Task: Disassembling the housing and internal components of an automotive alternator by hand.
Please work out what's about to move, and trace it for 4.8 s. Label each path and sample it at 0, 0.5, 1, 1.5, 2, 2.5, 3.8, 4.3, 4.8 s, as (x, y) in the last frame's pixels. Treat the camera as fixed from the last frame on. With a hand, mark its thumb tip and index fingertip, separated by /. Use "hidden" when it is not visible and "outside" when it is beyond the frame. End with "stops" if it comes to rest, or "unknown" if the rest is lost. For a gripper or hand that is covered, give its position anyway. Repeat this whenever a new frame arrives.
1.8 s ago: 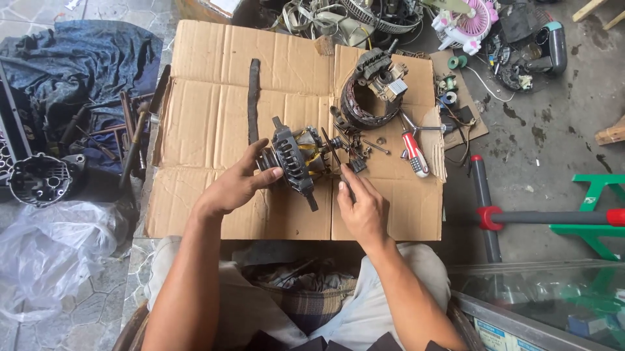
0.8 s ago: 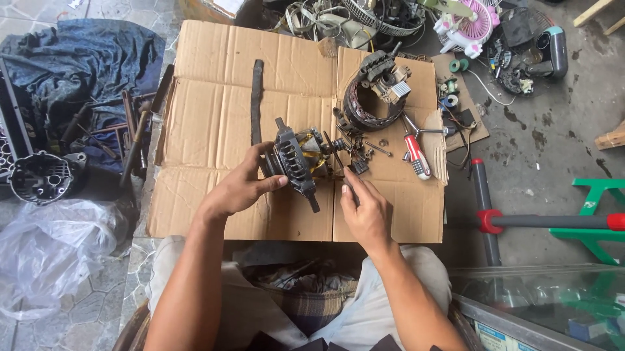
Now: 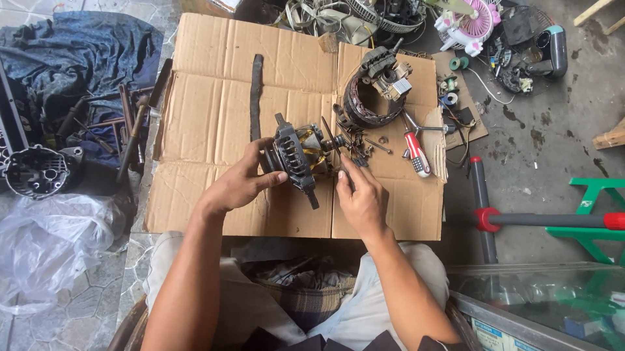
left hand: (283, 178)/(269, 141) (284, 176)/(270, 142) (279, 170)/(264, 139) (281, 170)/(263, 140) (279, 165)/(263, 139) (280, 168)/(263, 144) (265, 151)/(265, 144) (269, 155)/(265, 142) (273, 160)/(266, 141)

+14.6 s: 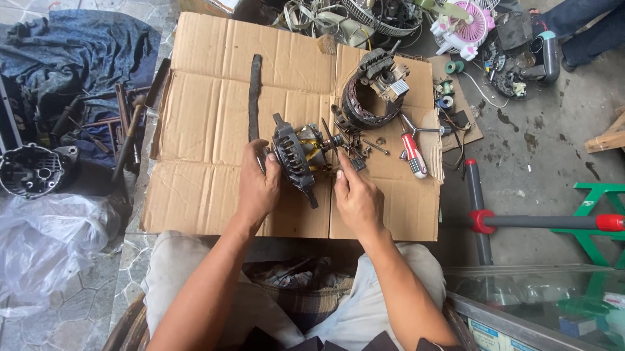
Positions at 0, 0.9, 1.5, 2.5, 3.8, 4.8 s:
left hand: (272, 157)/(267, 142) (271, 152)/(268, 144) (269, 150)/(268, 146) stops

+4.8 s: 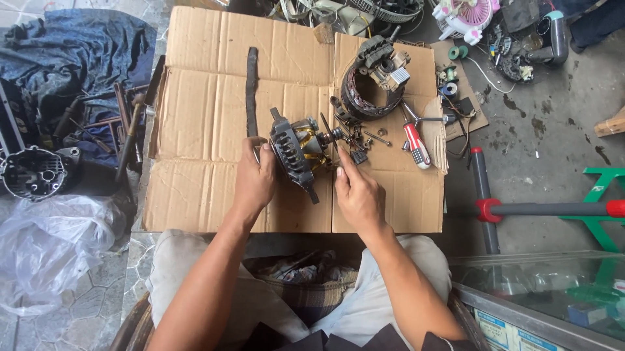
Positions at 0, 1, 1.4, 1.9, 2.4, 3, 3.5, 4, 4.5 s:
left hand: (266, 144)/(266, 141) (269, 151)/(264, 137) (270, 152)/(263, 138) (271, 155)/(264, 137) (272, 157)/(264, 137) (272, 157)/(264, 137) (269, 154)/(263, 136) (259, 147)/(263, 136) (265, 147)/(263, 141)

